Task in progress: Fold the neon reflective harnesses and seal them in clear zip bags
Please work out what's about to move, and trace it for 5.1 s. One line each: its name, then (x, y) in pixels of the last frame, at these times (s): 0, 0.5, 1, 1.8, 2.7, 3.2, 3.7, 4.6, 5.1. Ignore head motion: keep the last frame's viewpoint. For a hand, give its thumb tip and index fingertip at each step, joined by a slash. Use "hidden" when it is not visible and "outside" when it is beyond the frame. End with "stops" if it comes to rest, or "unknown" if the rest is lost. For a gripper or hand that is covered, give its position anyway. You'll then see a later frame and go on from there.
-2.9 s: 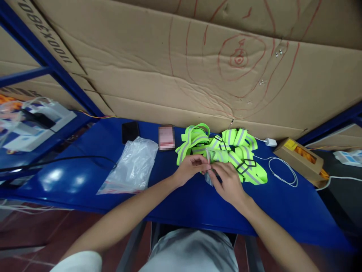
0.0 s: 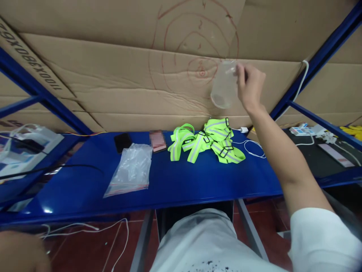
clear zip bag: (225, 85) (155, 111) (130, 161) (134, 165) (142, 150) stops
neon reflective harness: (218, 128) (218, 128) (218, 128) (218, 128) (188, 149) (193, 154) (195, 159) (191, 174) (194, 170)
right hand: (237, 66)/(234, 81) (174, 85)/(172, 91) (141, 138)/(139, 136) (140, 159)/(134, 147) (188, 176)/(179, 171) (195, 154)/(192, 143) (200, 157)/(193, 145) (201, 145)/(200, 140) (198, 157)/(195, 147)

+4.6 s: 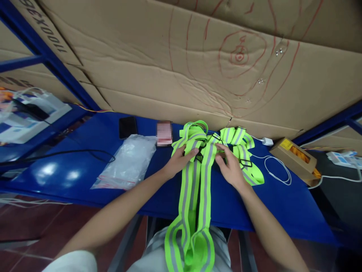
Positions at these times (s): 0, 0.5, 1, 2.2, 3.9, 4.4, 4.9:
neon reflective harness: (195, 196) (201, 194) (203, 197) (199, 209) (225, 260) (227, 211) (229, 179)
left hand: (199, 149)/(199, 147) (194, 145)/(205, 156) (204, 160)/(204, 153) (201, 160)/(201, 152) (140, 164)/(141, 157) unknown
right hand: (216, 155)/(214, 146) (208, 170)/(206, 156) (221, 149)/(215, 145) (239, 158)/(235, 149) unknown

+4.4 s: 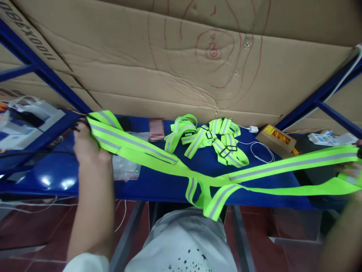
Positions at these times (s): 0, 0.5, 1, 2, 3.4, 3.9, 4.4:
neon reflective harness: (208, 185) (211, 159) (204, 157) (202, 157) (199, 136) (188, 125) (187, 122)

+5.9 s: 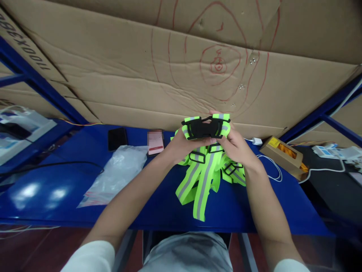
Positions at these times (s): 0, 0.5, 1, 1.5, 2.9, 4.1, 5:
neon reflective harness: (205, 151) (203, 152) (208, 156) (206, 153) (207, 157) (215, 139) (215, 139)
left hand: (218, 143)/(217, 123) (215, 143)/(211, 128) (202, 130)/(226, 143) (209, 145)/(214, 125) (199, 140)/(217, 140) (216, 145)/(213, 130) (217, 158)/(220, 145)
right hand: (214, 135)/(202, 124) (213, 144)/(210, 127) (226, 137)/(219, 130) (226, 157)/(218, 116) (219, 145)/(206, 138) (217, 127)/(222, 110) (215, 129)/(219, 109)

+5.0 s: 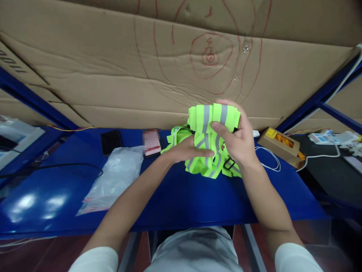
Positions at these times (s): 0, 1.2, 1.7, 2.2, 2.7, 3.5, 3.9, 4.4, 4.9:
neon reflective harness: (211, 134) (211, 150) (213, 136) (209, 142) (207, 139) (206, 139) (212, 150) (205, 169) (210, 172)
left hand: (215, 153)/(217, 140) (212, 160)/(214, 145) (216, 151)/(214, 131) (224, 157)/(223, 147) (190, 127)/(208, 132) (208, 144)/(216, 127) (209, 167)/(222, 144) (215, 175)/(207, 151) (212, 183)/(209, 157)
right hand: (211, 125)/(213, 103) (222, 149)/(212, 115) (213, 138)/(212, 121) (208, 142)/(206, 125) (218, 137)/(201, 136) (214, 125)/(206, 125) (215, 134)/(212, 136) (207, 156)/(203, 157) (205, 170)/(203, 163)

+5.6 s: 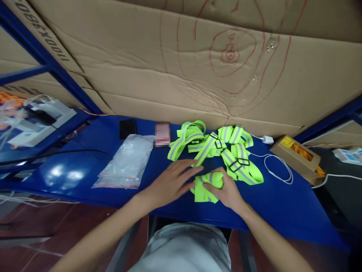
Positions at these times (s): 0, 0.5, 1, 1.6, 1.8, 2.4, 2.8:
clear zip bag: (128, 161) (128, 161) (158, 181) (171, 192) stops
neon reflective harness: (208, 186) (208, 192) (217, 199) (215, 195) (214, 194) (221, 186) (212, 190)
left hand: (192, 187)/(199, 166) (115, 179)/(124, 167) (172, 190)/(172, 191) (203, 192)/(205, 183) (205, 206)/(211, 189) (199, 218)/(200, 175) (200, 211)/(200, 174)
right hand: (204, 184)/(211, 176) (205, 191)/(213, 183) (221, 193)/(226, 189) (211, 190)/(220, 186) (210, 190)/(218, 184) (222, 179)/(229, 176) (209, 185)/(216, 180)

